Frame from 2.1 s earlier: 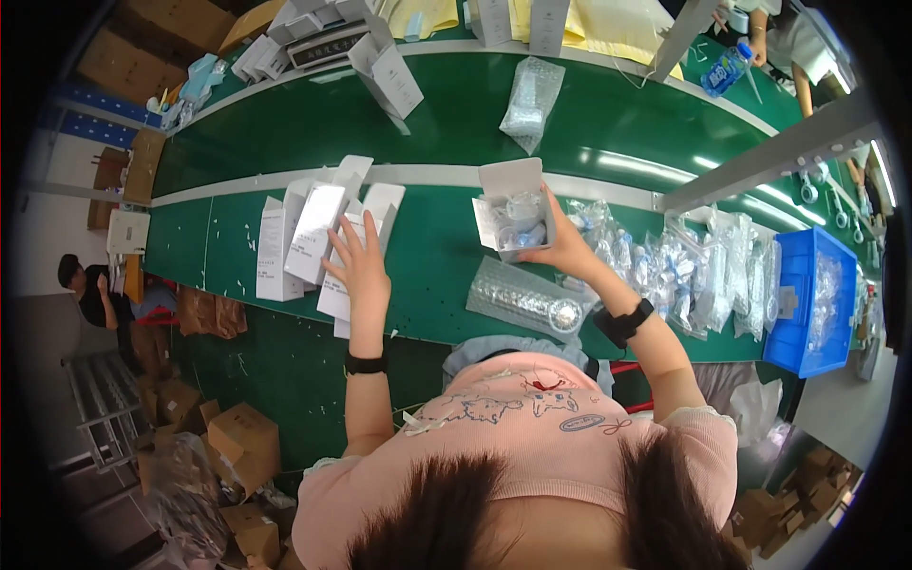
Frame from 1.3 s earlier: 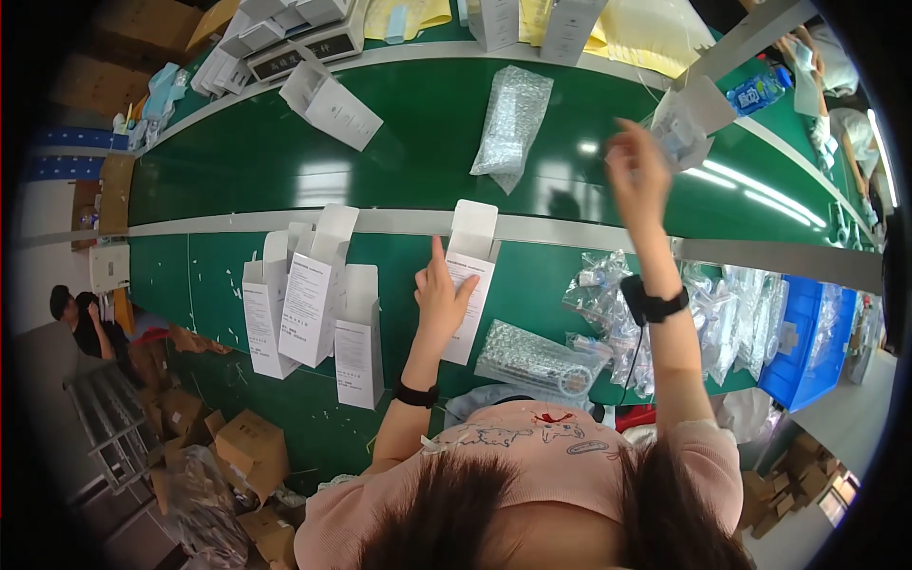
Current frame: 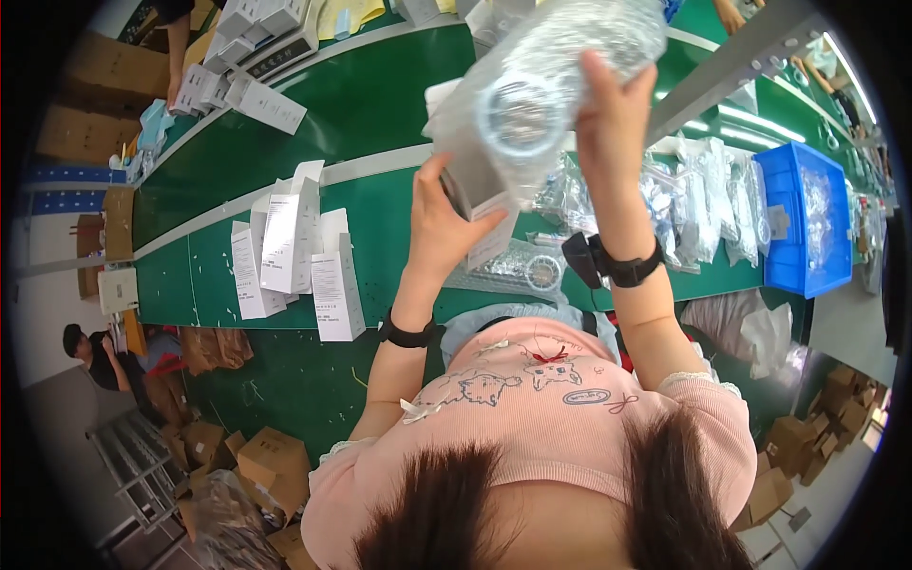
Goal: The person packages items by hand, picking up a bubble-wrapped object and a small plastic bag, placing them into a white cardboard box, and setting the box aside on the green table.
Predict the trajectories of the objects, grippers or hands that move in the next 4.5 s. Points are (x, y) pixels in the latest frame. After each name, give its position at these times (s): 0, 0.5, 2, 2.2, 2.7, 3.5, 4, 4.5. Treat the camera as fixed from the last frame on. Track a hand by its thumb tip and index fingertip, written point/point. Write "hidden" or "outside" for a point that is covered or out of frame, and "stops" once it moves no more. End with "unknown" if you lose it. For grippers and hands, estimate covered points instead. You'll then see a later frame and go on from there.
white cardboard box: (473, 185) (462, 140) (447, 154) (444, 119) (526, 37) (475, 67) stops
white cardboard box: (336, 284) (336, 284) (335, 274) (334, 286) (340, 278) (420, 247) (460, 214) (445, 196)
bubble-wrapped item: (549, 85) (468, 136) (453, 167) (448, 138) hidden hidden hidden hidden
bubble-wrapped item: (513, 269) (513, 269) (513, 269) (513, 269) (513, 269) (529, 198) (480, 163) (458, 204)
left hand: (501, 212)/(448, 156) (496, 181)/(429, 151) (362, 258)/(333, 242) (366, 286)/(339, 261) (352, 267)/(320, 264) (429, 263)/(393, 207) (495, 235)/(439, 214) (469, 232)/(418, 213)
right hand: (580, 59)/(621, 38) (527, 131)/(529, 94) (473, 195)/(472, 127) (466, 164)/(469, 92) (536, 58)/(566, 15) (532, 190)/(530, 133) (502, 180)/(521, 134) (593, 186)/(596, 164)

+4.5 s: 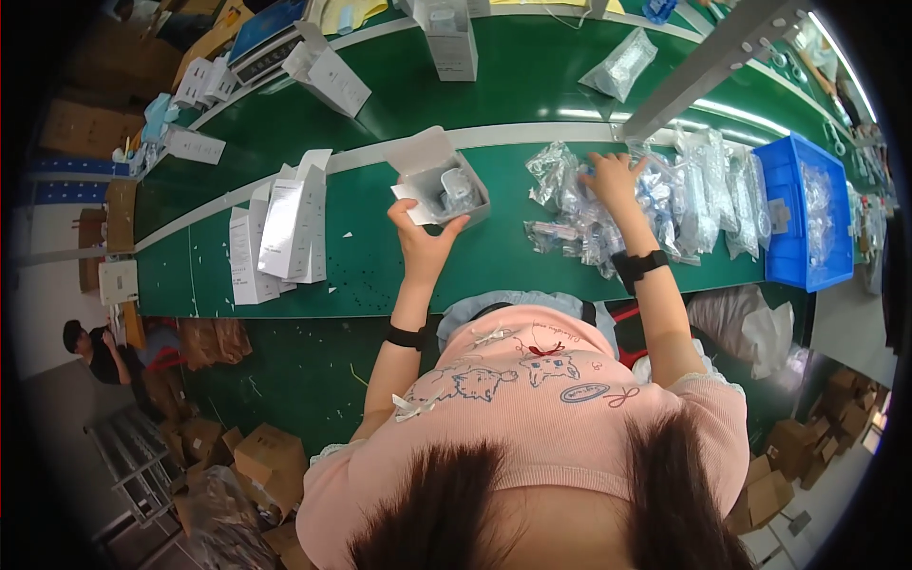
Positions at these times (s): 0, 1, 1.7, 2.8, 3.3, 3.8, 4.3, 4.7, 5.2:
white cardboard box: (442, 182) (432, 187) (431, 183) (601, 42) (582, 19) stops
white cardboard box: (289, 224) (289, 224) (289, 224) (379, 164) (463, 211) (464, 201) (490, 185) (496, 195) (477, 171)
bubble-wrapped item: (620, 66) (620, 66) (620, 66) (620, 66) (620, 66) (485, 63) (581, 78) (561, 137) (478, 159)
small plastic bag of parts: (606, 182) (449, 192) (445, 178) hidden hidden hidden hidden hidden hidden
left hand: (465, 218)/(414, 198) (435, 186)/(421, 188) (435, 185)/(422, 189) (396, 219)/(352, 167) (483, 209)/(448, 159) (486, 206)/(455, 165) (514, 225)/(477, 171) (522, 232)/(469, 195) (518, 209)/(453, 192)
right hand: (591, 177)/(594, 155) (477, 201)/(465, 188) (469, 229)/(443, 192) (581, 66)/(632, 51) (588, 50)/(616, 32) (497, 56)/(520, 42) (624, 77)/(653, 64) (613, 104)/(629, 82) (515, 136)/(550, 105)

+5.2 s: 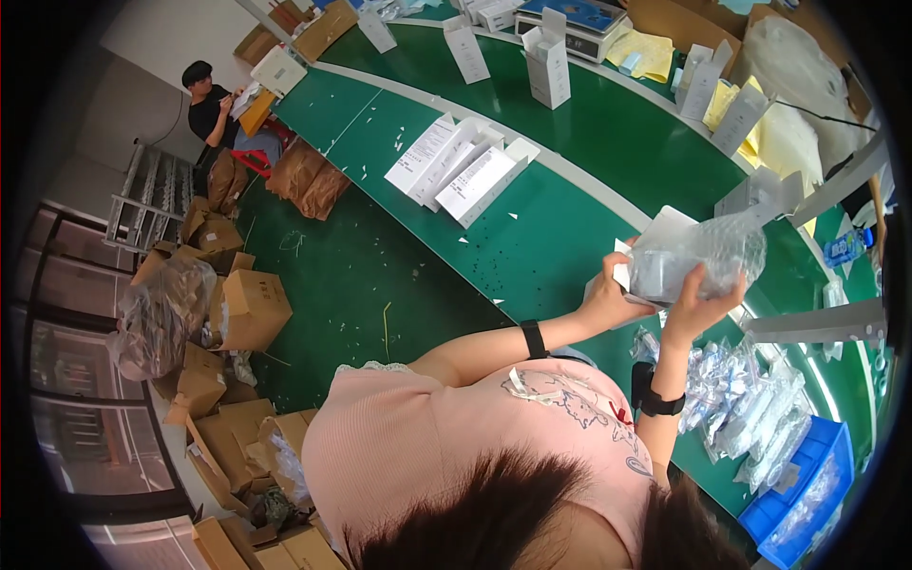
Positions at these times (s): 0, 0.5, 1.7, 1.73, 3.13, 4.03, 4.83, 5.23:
white cardboard box: (653, 264) (639, 268) (628, 261) (627, 264) (628, 274) (629, 287) (704, 142) (680, 126)
white cardboard box: (482, 182) (482, 182) (482, 182) (482, 182) (489, 171) (552, 224) (552, 224) (574, 251)
white cardboard box: (450, 167) (450, 167) (450, 167) (450, 167) (450, 167) (478, 184) (521, 196) (509, 210)
bubble-wrapped item: (698, 262) (645, 273) hidden hidden (629, 280) (628, 296) (704, 151) (685, 141)
bubble-wrapped item: (834, 306) (834, 306) (834, 306) (834, 306) (834, 306) (834, 306) (834, 306) (770, 215)
left hand: (651, 313)/(625, 262) (637, 300)/(612, 254) (614, 262)/(604, 254) (614, 261)/(604, 254) (511, 181)/(483, 144) (534, 222)/(518, 176) (543, 207)/(532, 170) (576, 267)/(582, 219)
right hand: (701, 265)/(738, 265) (668, 313)/(678, 290) (670, 302)/(672, 289) (655, 301)/(655, 290) (624, 314)/(644, 277) (609, 323)/(656, 278) (690, 171)/(724, 148) (757, 219)/(777, 202)

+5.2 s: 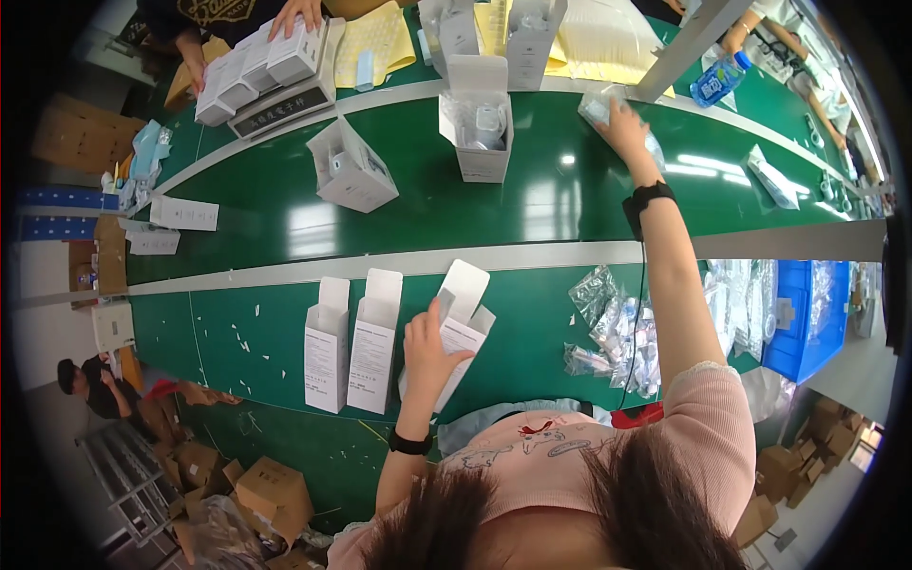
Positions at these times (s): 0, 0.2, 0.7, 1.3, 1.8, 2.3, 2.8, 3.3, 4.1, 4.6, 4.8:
white cardboard box: (453, 339) (453, 346) (489, 336) (493, 350) (513, 360) (508, 354) (501, 346) (500, 353) (513, 281) (516, 298) (516, 302)
white cardboard box: (373, 349) (373, 349) (373, 349) (373, 349) (373, 349) (373, 349) (373, 349) (373, 349) (382, 334) (375, 330) (376, 330)
bubble-wrapped item: (620, 125) (601, 140) (587, 298) (549, 443) (516, 407) (508, 404) hidden hidden hidden hidden hidden
small plastic bag of parts: hidden hidden hidden hidden (633, 305) (632, 313) (502, 361) (507, 349) (523, 271) (526, 298) (521, 302)
left hand: (466, 349)/(436, 304) (467, 354)/(438, 299) (500, 366)/(466, 298) (529, 363)/(465, 341) (534, 381)/(478, 385) (511, 369)/(495, 362) (488, 342)/(472, 344) (487, 351)/(475, 345) (405, 329)/(377, 306) (400, 331)/(364, 309) (398, 331)/(361, 311)
right hand: (602, 122)/(614, 90) (592, 155)/(590, 110) (628, 252)/(622, 204) (506, 385)/(555, 356) (619, 297)/(639, 274) (625, 322)/(647, 287) (521, 377)/(513, 371) (511, 387)/(496, 374) (516, 317)/(526, 267) (516, 339)/(526, 286) (515, 340)/(525, 287)

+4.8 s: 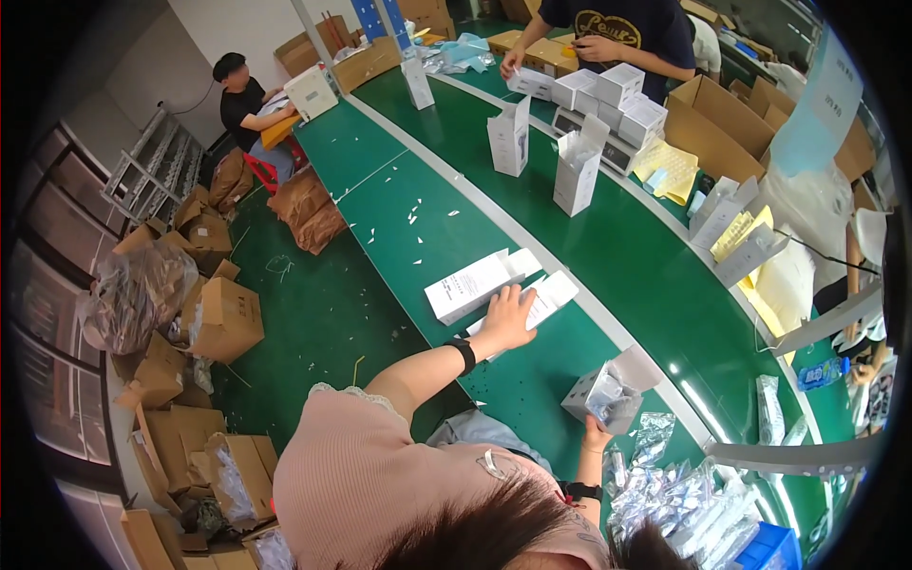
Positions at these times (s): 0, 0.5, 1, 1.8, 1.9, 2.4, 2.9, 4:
white cardboard box: (608, 393) (609, 393) (610, 393) (607, 396) (606, 397) (619, 370) (712, 303) (628, 209)
white cardboard box: (530, 309) (529, 309) (529, 308) (528, 310) (528, 309) (539, 326) (552, 375) (589, 367)
bubble-wrapped item: (770, 409) (770, 409) (770, 409) (770, 409) (770, 409) (770, 409) (770, 409) (686, 370)
small plastic bag of parts: (610, 398) (611, 398) (613, 397) (611, 401) (610, 403) (620, 376) hidden hidden
left hand: (533, 328)/(533, 291) (534, 328)/(533, 290) (533, 328)/(534, 291) (532, 330)/(531, 292) (532, 331)/(531, 292) (539, 346)/(544, 307) (571, 373)/(562, 333) (598, 398)/(598, 355)

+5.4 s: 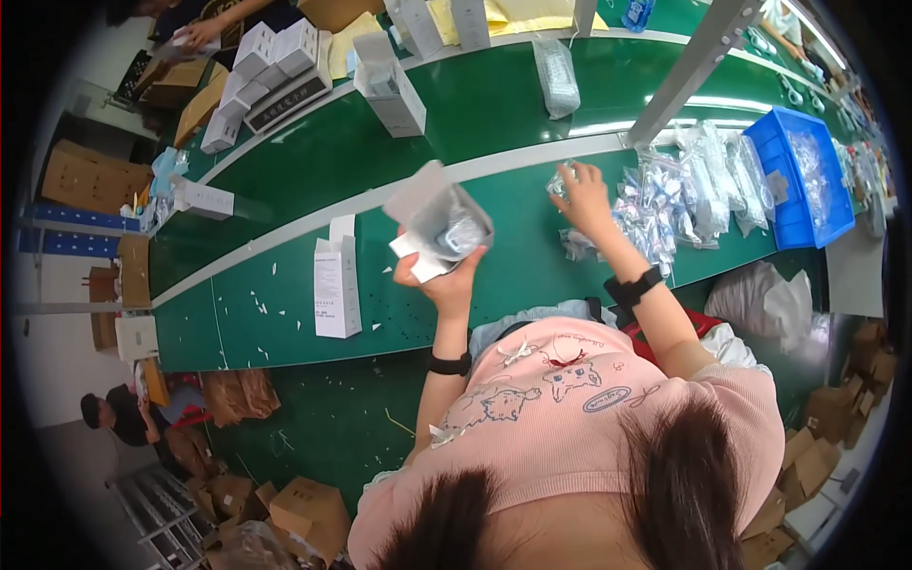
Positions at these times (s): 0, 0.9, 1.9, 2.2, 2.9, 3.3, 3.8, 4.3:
white cardboard box: (442, 228) (444, 228) (489, 93) (550, 25) (522, 18) stops
white cardboard box: (336, 284) (336, 284) (339, 281) (364, 279) (438, 204) (455, 213) (473, 236) (442, 203)
bubble-wrapped item: (556, 77) (556, 77) (556, 77) (556, 77) (460, 98) (440, 95) (420, 240) (410, 236)
small plastic bag of parts: (566, 182) (462, 232) (517, 101) (573, 32) hidden hidden hidden hidden
left hand: (484, 245)/(418, 249) (444, 220)/(434, 227) (341, 270)/(305, 260) (364, 263)/(340, 249) (458, 230)/(415, 179) (478, 222)/(422, 208) (508, 260)/(467, 232) (473, 233)/(420, 228)
right hand: (560, 197)/(560, 171) (488, 241)/(477, 226) (514, 144)/(544, 86) (565, 47)/(608, 25) (469, 105)/(479, 72) (477, 121)/(512, 84) (487, 223)/(469, 187) (597, 244)/(584, 211)

